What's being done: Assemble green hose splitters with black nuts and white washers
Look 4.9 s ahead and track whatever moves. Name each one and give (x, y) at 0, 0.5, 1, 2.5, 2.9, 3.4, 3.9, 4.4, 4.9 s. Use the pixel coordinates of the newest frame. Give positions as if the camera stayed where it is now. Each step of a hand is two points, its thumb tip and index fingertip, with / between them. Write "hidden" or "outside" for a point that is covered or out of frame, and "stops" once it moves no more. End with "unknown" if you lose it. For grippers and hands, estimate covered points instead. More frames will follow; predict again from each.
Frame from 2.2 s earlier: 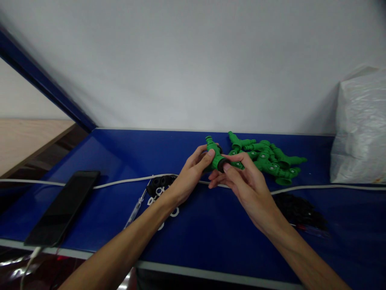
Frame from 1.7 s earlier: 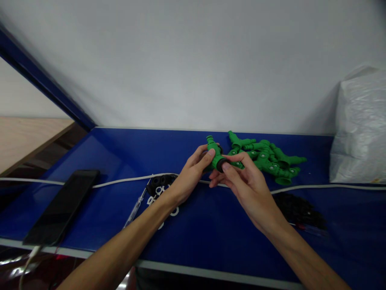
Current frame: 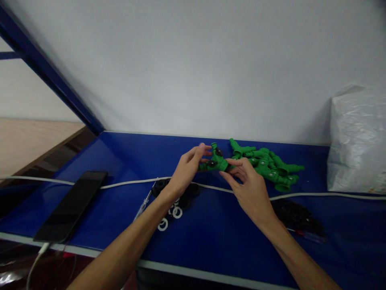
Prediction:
green hose splitter with black fittings: (216, 160) (210, 155) (169, 149) (166, 152) stops
green hose splitter: hidden hidden hidden (229, 154) (222, 157) (223, 189) (217, 199) (219, 208) (215, 204)
left hand: (207, 145)/(213, 150) (213, 159)/(208, 146) (167, 149)/(167, 144) (236, 163)/(232, 148) (231, 156)/(224, 150) (240, 184)/(229, 182) (225, 204)/(227, 196) (228, 210)/(232, 205) (224, 205)/(225, 196)
right hand: (220, 171)/(226, 165) (220, 170)/(222, 162) (217, 174)/(214, 178) (227, 166)/(236, 162) (224, 171)/(226, 163) (282, 211)/(276, 208) (260, 208)/(250, 202) (260, 212)/(256, 205) (260, 204)/(252, 196)

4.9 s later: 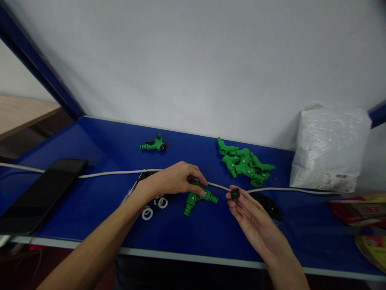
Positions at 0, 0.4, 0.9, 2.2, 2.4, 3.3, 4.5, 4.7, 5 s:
red and blue screwdriver: hidden hidden hidden hidden hidden hidden (270, 224) (267, 225) (267, 216)
black valve knob: (235, 194) (232, 195) (215, 190) hidden hidden hidden (205, 192) stops
left hand: (207, 196)/(209, 188) (204, 193)/(206, 186) (197, 193)/(202, 184) (197, 193)/(201, 185) (197, 193)/(202, 186) (197, 193)/(201, 186) (196, 181)/(200, 178) (201, 182)/(201, 173) (191, 217)/(184, 188)
right hand: (238, 195)/(232, 189) (237, 198)/(229, 191) (215, 194)/(213, 190) (210, 197)/(203, 193) (210, 197)/(200, 194) (204, 192)/(206, 194) (278, 244)/(277, 230) (275, 233)/(273, 222) (272, 212)/(266, 205)

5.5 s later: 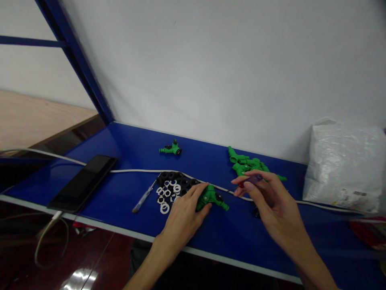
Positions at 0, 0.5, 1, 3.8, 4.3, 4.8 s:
red and blue screwdriver: (242, 184) (238, 186) (239, 186) (231, 186) stops
right hand: (246, 183)/(245, 177) (241, 185)/(239, 179) (233, 185)/(235, 186) (232, 187)/(229, 189) (227, 186)/(236, 188) (230, 185)/(232, 186)

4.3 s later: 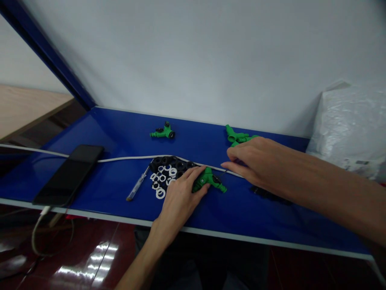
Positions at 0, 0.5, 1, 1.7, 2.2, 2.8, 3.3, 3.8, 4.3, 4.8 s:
red and blue screwdriver: (230, 166) (229, 166) (229, 167) hidden hidden hidden hidden hidden hidden (252, 202)
right hand: (224, 167)/(234, 168) (227, 166)/(229, 166) (227, 167)/(219, 162) (238, 173)/(217, 167) (228, 176)/(215, 169) (242, 178)/(212, 168) (233, 174)/(213, 169) (239, 178)/(213, 169) (239, 172)/(223, 170) (257, 207)/(254, 203)

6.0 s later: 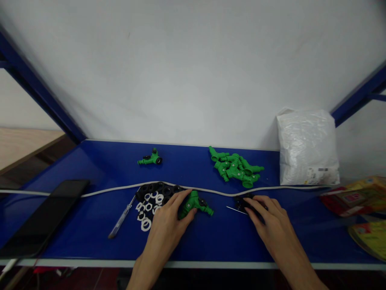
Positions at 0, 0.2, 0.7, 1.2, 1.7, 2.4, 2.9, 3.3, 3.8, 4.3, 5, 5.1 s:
black valve knob: hidden hidden hidden hidden (242, 202) (229, 206) (222, 206) hidden hidden hidden (187, 205) (187, 206)
right hand: (249, 207)/(243, 200) (247, 205)/(242, 201) (250, 204)/(246, 198) (246, 208)/(240, 200) (245, 206)/(240, 194) (230, 206)/(229, 202) (225, 204)/(217, 201) (199, 204)/(193, 204) (199, 207)/(180, 210) (191, 209)/(183, 212) (249, 208)/(244, 202) (253, 210)/(251, 203)

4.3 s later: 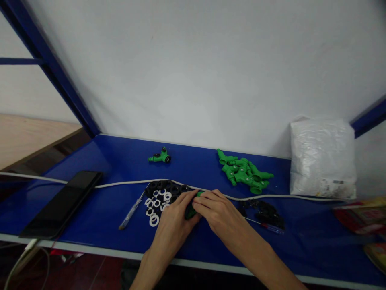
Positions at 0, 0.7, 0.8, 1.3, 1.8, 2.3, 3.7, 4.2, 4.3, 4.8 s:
green hose splitter: (195, 204) (203, 204) (203, 204) (203, 204) (203, 204) (203, 204) (197, 204) stops
right hand: (199, 208)/(191, 211) (258, 214)/(253, 207) (262, 216)/(259, 209) (260, 212)/(258, 208) (263, 213)/(259, 212) (263, 212)/(260, 213) (207, 207)/(193, 210) (204, 210)/(191, 207) (205, 209)/(192, 208) (199, 215)/(194, 212)

